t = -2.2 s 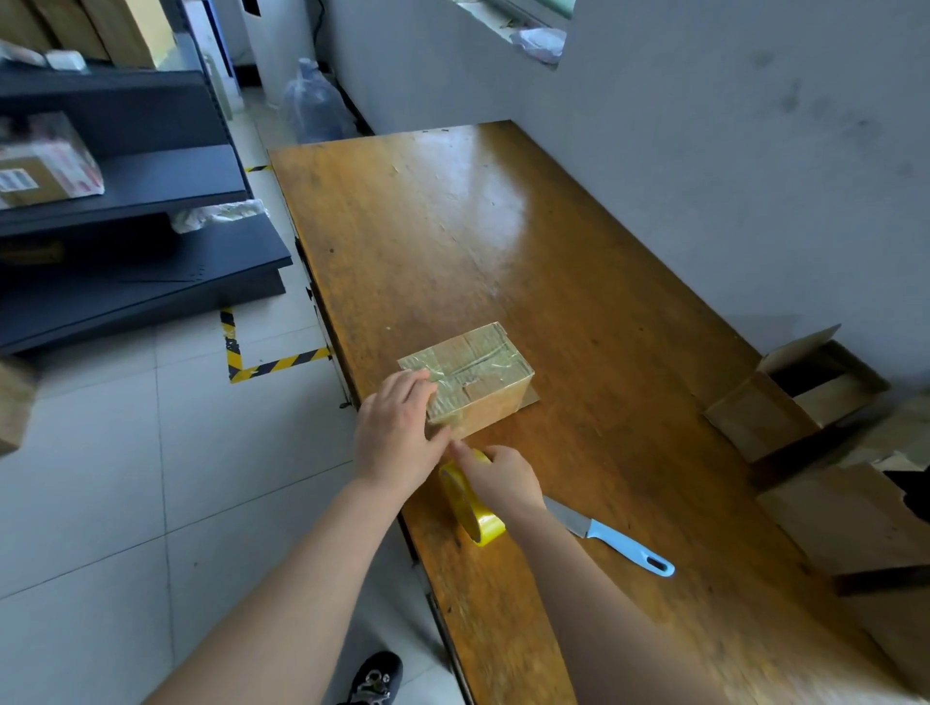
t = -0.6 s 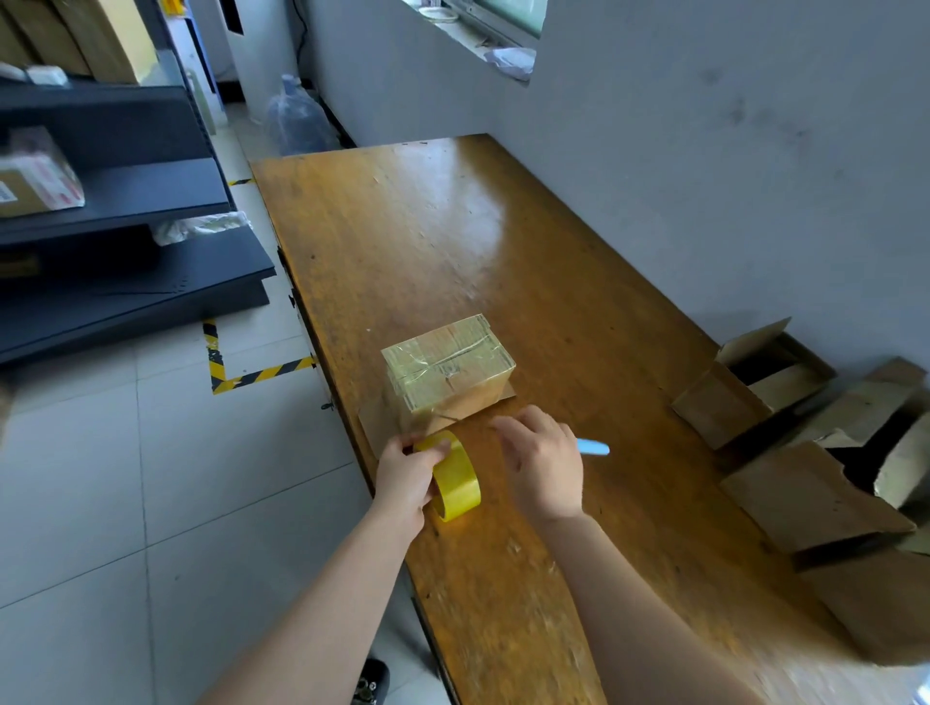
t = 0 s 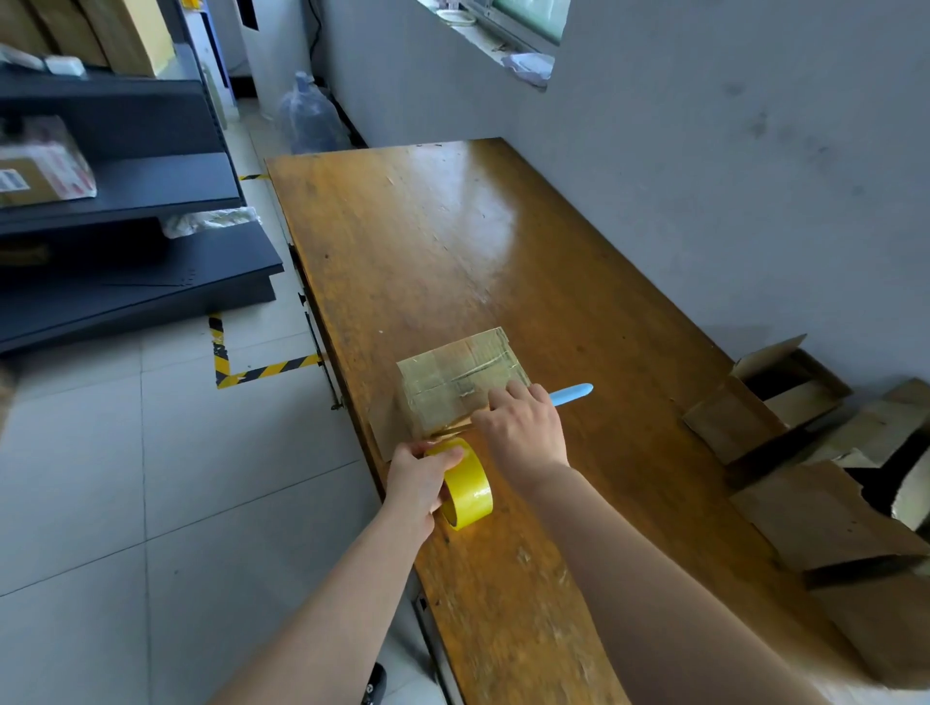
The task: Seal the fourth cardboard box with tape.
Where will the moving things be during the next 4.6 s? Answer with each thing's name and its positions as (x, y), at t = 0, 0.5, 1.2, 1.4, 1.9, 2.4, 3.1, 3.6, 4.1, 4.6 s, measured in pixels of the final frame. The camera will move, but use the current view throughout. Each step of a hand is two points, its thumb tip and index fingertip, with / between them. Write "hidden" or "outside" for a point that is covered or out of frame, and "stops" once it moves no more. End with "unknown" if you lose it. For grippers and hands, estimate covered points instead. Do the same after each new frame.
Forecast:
small taped cardboard box: (458, 382) (458, 382) (454, 372) (455, 376) (459, 380) (443, 382) (433, 381) stops
yellow tape roll: (461, 484) (445, 486) (440, 482) (442, 483) (437, 495) (407, 480) (390, 450) (392, 425) (412, 417) (423, 383)
knife with light blue handle: (516, 410) (542, 453) (554, 471) stops
left hand: (462, 448)/(437, 443) (455, 453)/(435, 440) (450, 444)/(431, 431) (449, 447)/(433, 435) (448, 462)/(438, 446) (417, 449)/(403, 436) (368, 409)/(375, 411) (355, 381)/(375, 375) (376, 366)/(381, 364) (375, 345)/(380, 357)
right hand: (483, 430)/(479, 419) (519, 453)/(507, 452) (424, 422)/(428, 363) (423, 424)/(432, 372) (401, 405)/(435, 371) (476, 410)/(464, 345) (412, 411)/(459, 369) (386, 376)/(383, 376) (396, 367)/(376, 363) (403, 369)/(429, 389)

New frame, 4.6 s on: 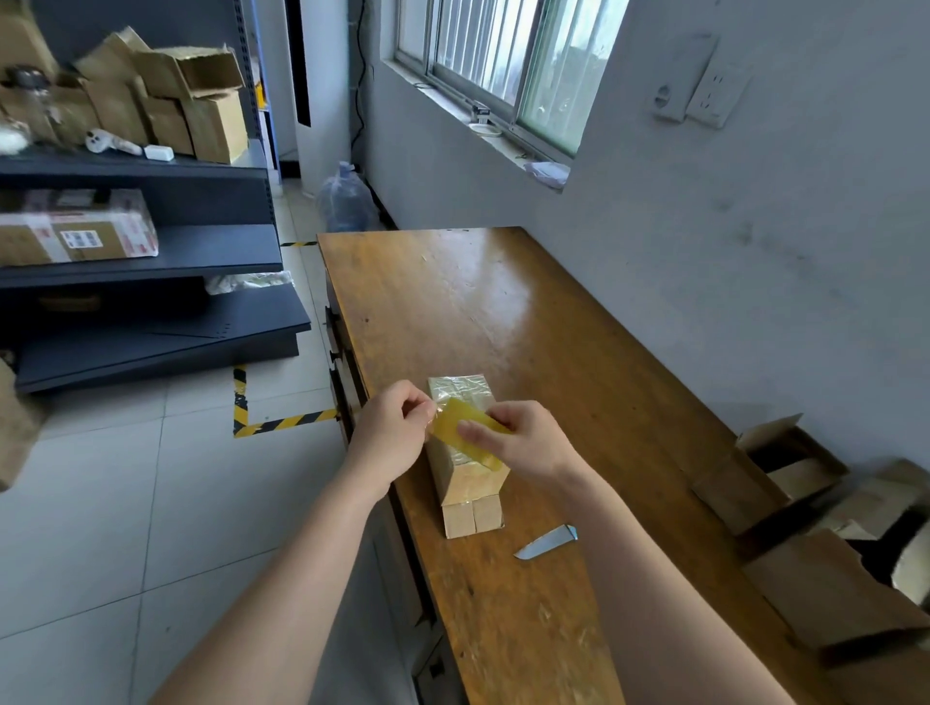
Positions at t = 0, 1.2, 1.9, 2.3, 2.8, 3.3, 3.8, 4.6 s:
small taped cardboard box: (465, 446) (465, 446) (465, 446) (465, 446) (460, 440) (481, 434) (503, 436) (512, 439)
yellow tape roll: (469, 433) (515, 419) (526, 426) (522, 426) (525, 428) (517, 443) (515, 437) (561, 502)
left hand: (427, 399)/(433, 409) (425, 462)/(431, 466) (442, 472)/(448, 477) (442, 473)/(437, 483) (465, 480)/(438, 448) (455, 436)/(453, 419) (471, 414)/(480, 412) (476, 414)/(484, 412)
right hand: (454, 420)/(473, 440) (457, 409)/(485, 411) (462, 419)/(484, 415) (464, 417)/(480, 413) (462, 420)/(482, 417) (476, 410)/(498, 426) (500, 393)/(523, 426) (545, 442)/(558, 471)

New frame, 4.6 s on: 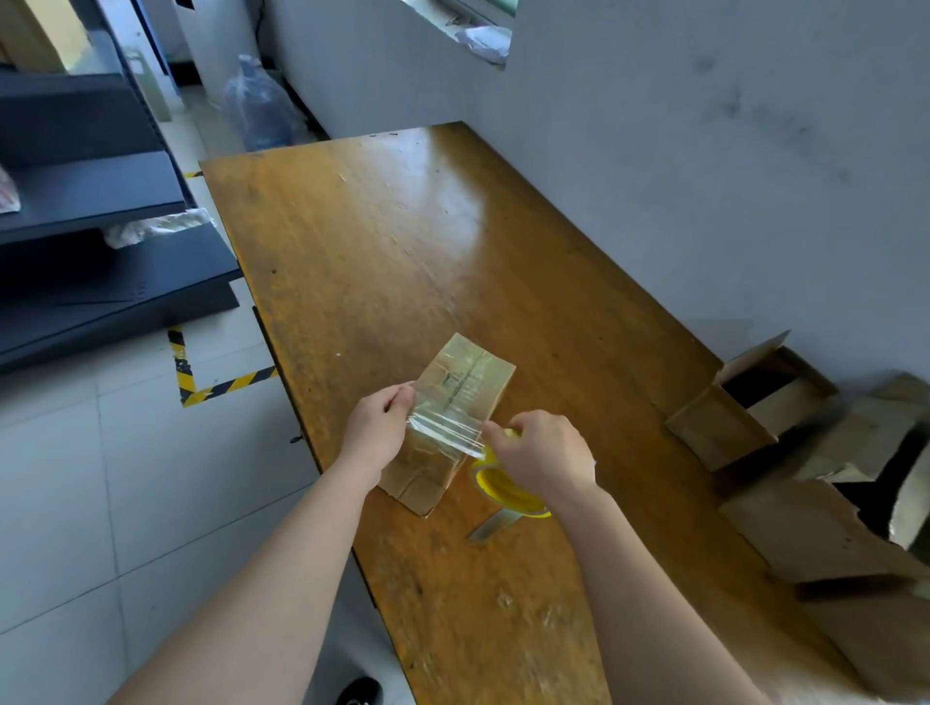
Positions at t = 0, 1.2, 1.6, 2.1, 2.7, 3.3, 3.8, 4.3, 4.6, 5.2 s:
small taped cardboard box: (455, 406) (443, 401) (440, 419) (440, 420) (441, 416) (440, 415) (440, 415) (439, 408) stops
yellow tape roll: (513, 481) (431, 488) (414, 506) (413, 528) (407, 519) (406, 511) (408, 508) (410, 510) (407, 508) (405, 522)
knife with light blue handle: (509, 516) (509, 516) (509, 516) (509, 516) (509, 516) (527, 515) (513, 494) (425, 436) (419, 425) (422, 415)
left hand: (405, 385)/(418, 379) (397, 409)/(400, 383) (390, 422)/(398, 392) (399, 442)/(399, 391) (386, 454)/(390, 392) (412, 472)/(392, 465) (409, 466)/(391, 455) (422, 472)/(406, 461) (427, 469)/(403, 456) (413, 462)/(399, 465)
right hand: (489, 414)/(509, 442) (426, 461)/(415, 465) (405, 467)/(407, 503) (406, 461)/(415, 488) (413, 479)/(414, 500) (536, 516)/(527, 506) (512, 507)/(517, 505) (418, 440)/(415, 400) (404, 437)/(418, 406) (387, 423)/(414, 385)

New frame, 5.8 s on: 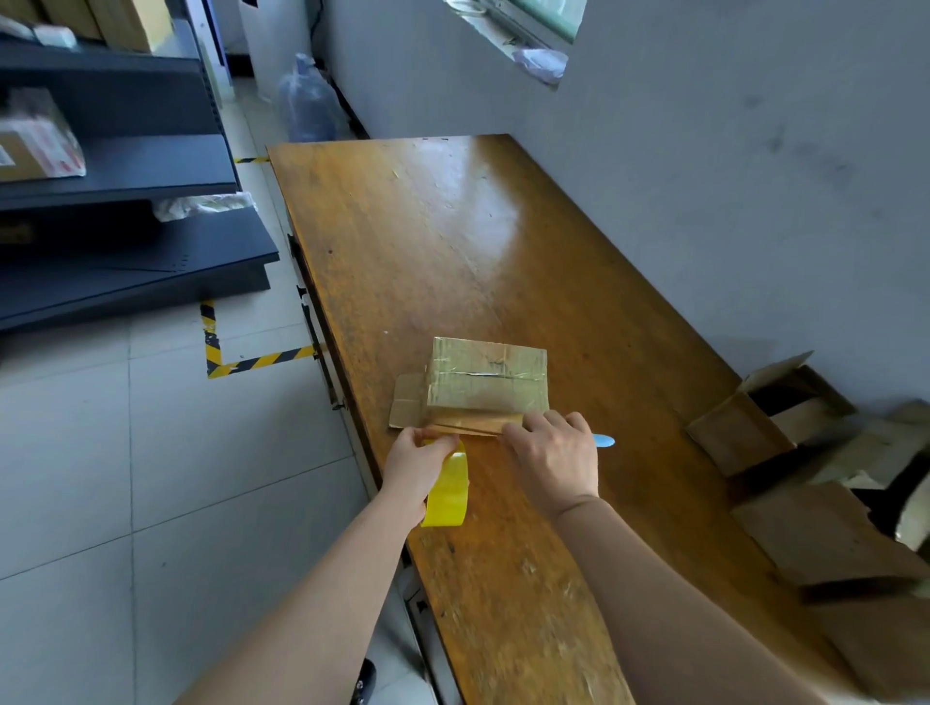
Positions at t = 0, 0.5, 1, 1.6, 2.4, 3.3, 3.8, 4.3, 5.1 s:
small taped cardboard box: (485, 384) (485, 384) (485, 384) (489, 379) (488, 379) (490, 383) (493, 391) (495, 382) (518, 330)
yellow tape roll: (445, 487) (447, 485) (447, 488) (440, 491) (443, 499) (436, 462) (451, 477) stops
knife with light blue handle: (520, 436) (517, 425) (546, 476) (572, 480) stops
left hand: (460, 432)/(442, 436) (467, 431)/(446, 429) (477, 437)/(456, 437) (466, 436)/(452, 435) (454, 418)/(453, 431) (452, 485)/(466, 427) (459, 445)/(463, 444) (451, 383)/(446, 348) (500, 363)/(459, 304)
right hand: (519, 450)/(518, 455) (505, 430)/(506, 431) (527, 462)/(540, 468) (445, 423)/(462, 348) (443, 411)/(460, 354) (465, 407)/(462, 352) (476, 412)/(473, 370) (496, 373)/(570, 352) (517, 342)/(554, 349)

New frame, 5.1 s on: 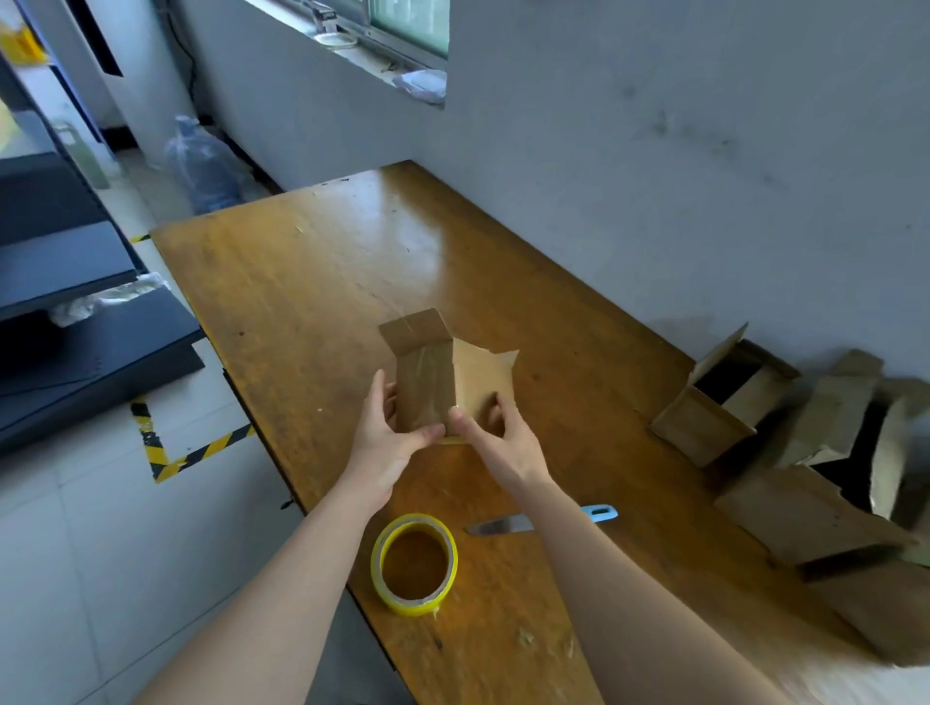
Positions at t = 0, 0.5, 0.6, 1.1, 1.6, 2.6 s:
small taped cardboard box: (452, 385) (449, 361) (443, 355) (446, 343) (519, 351) (652, 326)
left hand: (442, 425)/(386, 368) (434, 406)/(424, 357) (426, 399)/(416, 346) (429, 362)/(432, 313) (488, 361)/(507, 329) (622, 338)/(649, 322)
right hand: (451, 404)/(497, 390) (459, 355)/(514, 373) (451, 349)/(507, 368) (431, 369)/(481, 338) (526, 387)/(535, 363) (661, 350)/(663, 349)

